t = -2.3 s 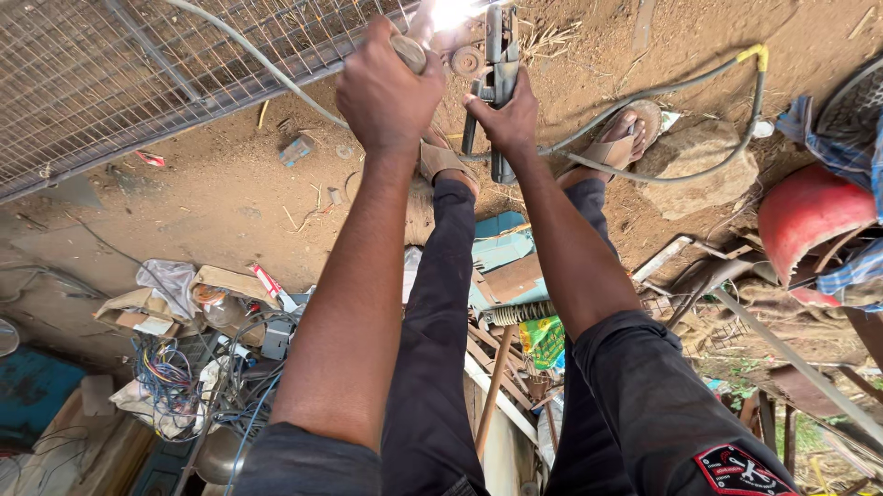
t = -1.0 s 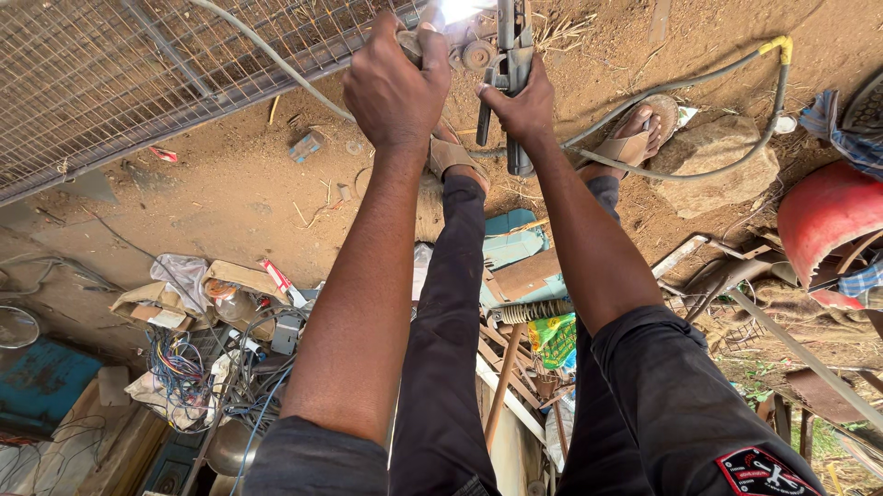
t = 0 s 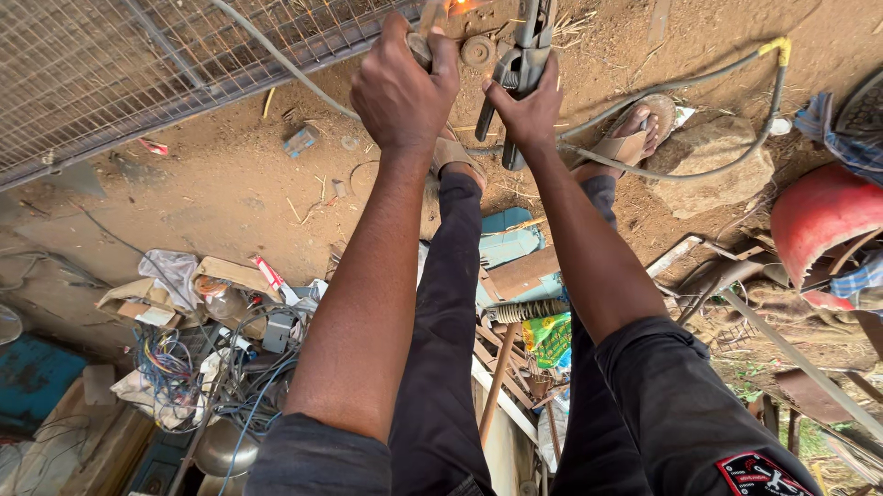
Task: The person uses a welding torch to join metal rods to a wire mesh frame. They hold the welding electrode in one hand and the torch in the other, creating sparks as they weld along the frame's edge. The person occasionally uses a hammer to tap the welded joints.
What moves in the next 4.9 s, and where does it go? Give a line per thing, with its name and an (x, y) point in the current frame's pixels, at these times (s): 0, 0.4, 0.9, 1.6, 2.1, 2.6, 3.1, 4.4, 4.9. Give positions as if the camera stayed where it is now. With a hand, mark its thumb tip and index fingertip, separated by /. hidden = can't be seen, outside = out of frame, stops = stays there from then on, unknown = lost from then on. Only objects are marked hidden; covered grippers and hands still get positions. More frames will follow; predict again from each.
wooden-handled hammer: (424, 37) (431, 52) (395, 79) (329, 99) (321, 63) (322, 59) (316, 33) stops
welding electrode holder: (520, 76) (532, 85) (540, 96) (489, 102) (462, 83) (482, 78) (456, 70) (449, 76) (448, 70)
left hand: (429, 33)/(399, 22) (434, 52)/(412, 49) (384, 79)/(377, 85) (308, 97)/(311, 112) (315, 59)/(296, 63) (296, 53)/(291, 58) (306, 27)/(294, 31) (304, 29)/(287, 32) (308, 24)/(293, 27)
right hand: (489, 82)/(533, 50) (501, 93)/(534, 70) (506, 105)/(547, 74) (460, 116)/(490, 80) (434, 101)/(474, 56) (452, 96)/(485, 62) (429, 91)/(459, 58) (422, 97)/(454, 62) (422, 91)/(452, 57)

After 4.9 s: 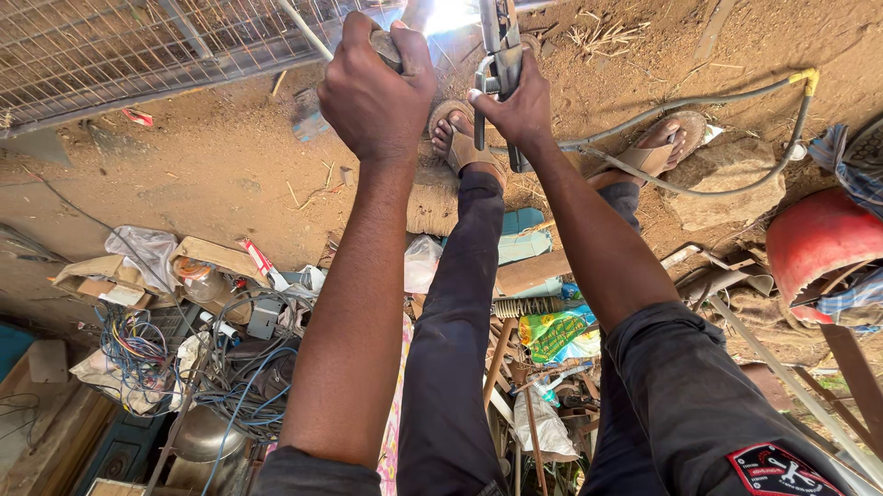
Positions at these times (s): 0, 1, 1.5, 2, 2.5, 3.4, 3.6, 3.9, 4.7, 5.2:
wooden-handled hammer: (395, 39) (409, 32) (416, 35) (412, 42) (405, 44) (411, 38) (413, 38) (416, 40) (423, 48) (414, 45)
welding electrode holder: (502, 74) (505, 70) (517, 76) (502, 77) (500, 76) (508, 75) (512, 77) (510, 78) (518, 83) (503, 76)
left hand: (392, 27)/(371, 26) (412, 19)/(381, 22) (416, 23)/(388, 25) (413, 30)/(383, 26) (403, 33)/(375, 28) (413, 32)/(383, 27) (414, 34)/(386, 28) (415, 37)/(388, 33) (424, 42)/(393, 32) (409, 39)/(385, 37)
right hand: (474, 94)/(507, 60) (477, 93)/(509, 52) (486, 97)/(522, 61) (477, 97)/(508, 59) (472, 95)/(504, 58) (477, 96)/(513, 59) (481, 97)/(516, 61) (481, 98)/(519, 62) (490, 104)/(528, 65) (477, 96)/(507, 57)

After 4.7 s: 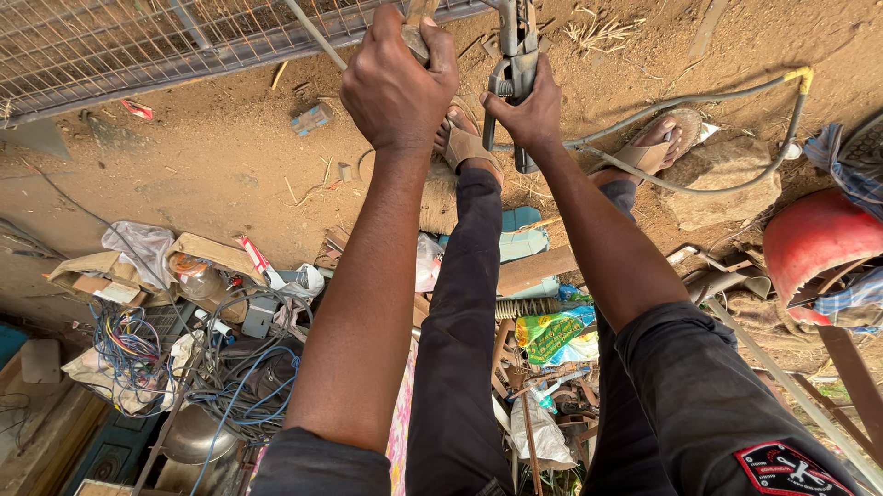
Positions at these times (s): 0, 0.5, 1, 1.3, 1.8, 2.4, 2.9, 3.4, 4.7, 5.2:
wooden-handled hammer: (418, 29) (409, 26) (404, 32) (405, 30) (414, 22) (417, 27) (405, 38) (396, 50) (394, 37) (251, 84)
welding electrode holder: (515, 74) (499, 67) (494, 68) (495, 67) (492, 64) (504, 67) (518, 81) (548, 98) (508, 124) (496, 164)
left hand: (420, 22)/(389, 12) (404, 19)/(381, 17) (404, 23)/(375, 14) (406, 16)/(379, 11) (422, 13)/(388, 9) (420, 22)/(394, 21) (400, 32)/(374, 29) (394, 42)/(370, 37) (400, 36)/(367, 35) (254, 78)/(234, 81)
right hand: (486, 95)/(524, 57) (474, 87)/(504, 49) (466, 90)/(499, 54) (466, 88)/(499, 56) (465, 88)/(501, 56) (474, 88)/(509, 49) (490, 99)/(532, 62) (517, 115)/(551, 82) (506, 162)/(529, 119) (501, 201)/(515, 152)

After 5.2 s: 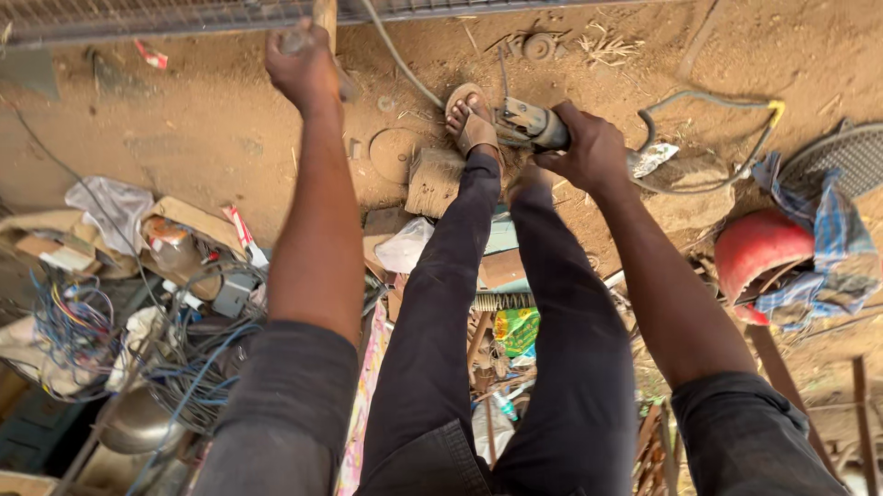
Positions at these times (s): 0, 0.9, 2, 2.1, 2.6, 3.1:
wooden-handled hammer: (315, 30) hidden (257, 40) (263, 38) (269, 24) (256, 23)
welding electrode holder: (534, 127) (626, 96) (425, 171) (428, 160) (390, 119) (366, 107)
left hand: (319, 24)/(299, 25) (310, 240)/(275, 239) (262, 47)/(239, 43) (266, 47)/(243, 44) (284, 52)/(257, 34) (263, 57)/(239, 25)
right hand: (533, 161)/(553, 117) (614, 143)/(646, 97) (421, 206)/(436, 164) (422, 194)/(438, 148) (393, 158)/(411, 119) (371, 133)/(384, 100)

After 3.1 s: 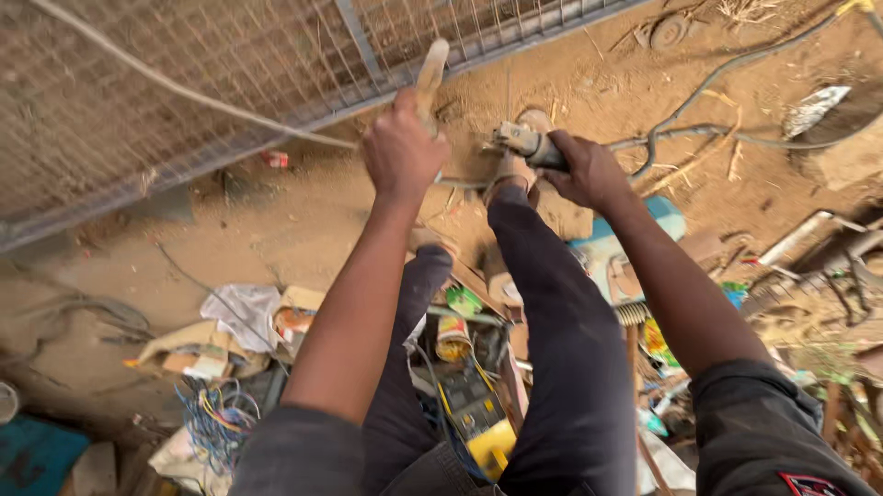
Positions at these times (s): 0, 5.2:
welding electrode holder: (531, 146) (495, 107)
right hand: (542, 171)/(551, 133) (491, 128)/(511, 109)

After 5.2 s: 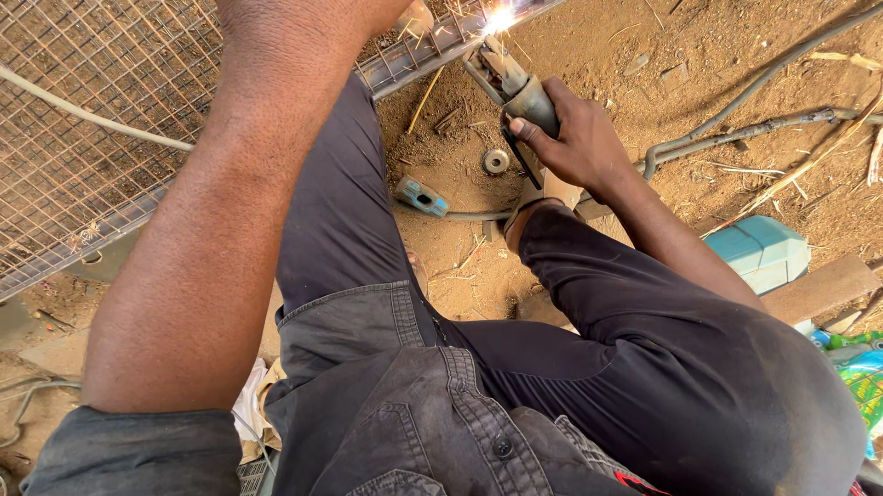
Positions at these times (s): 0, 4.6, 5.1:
welding electrode holder: (516, 96) (423, 144) (443, 163)
right hand: (511, 126)/(540, 99) (431, 171)/(441, 130) (453, 195)/(456, 149)

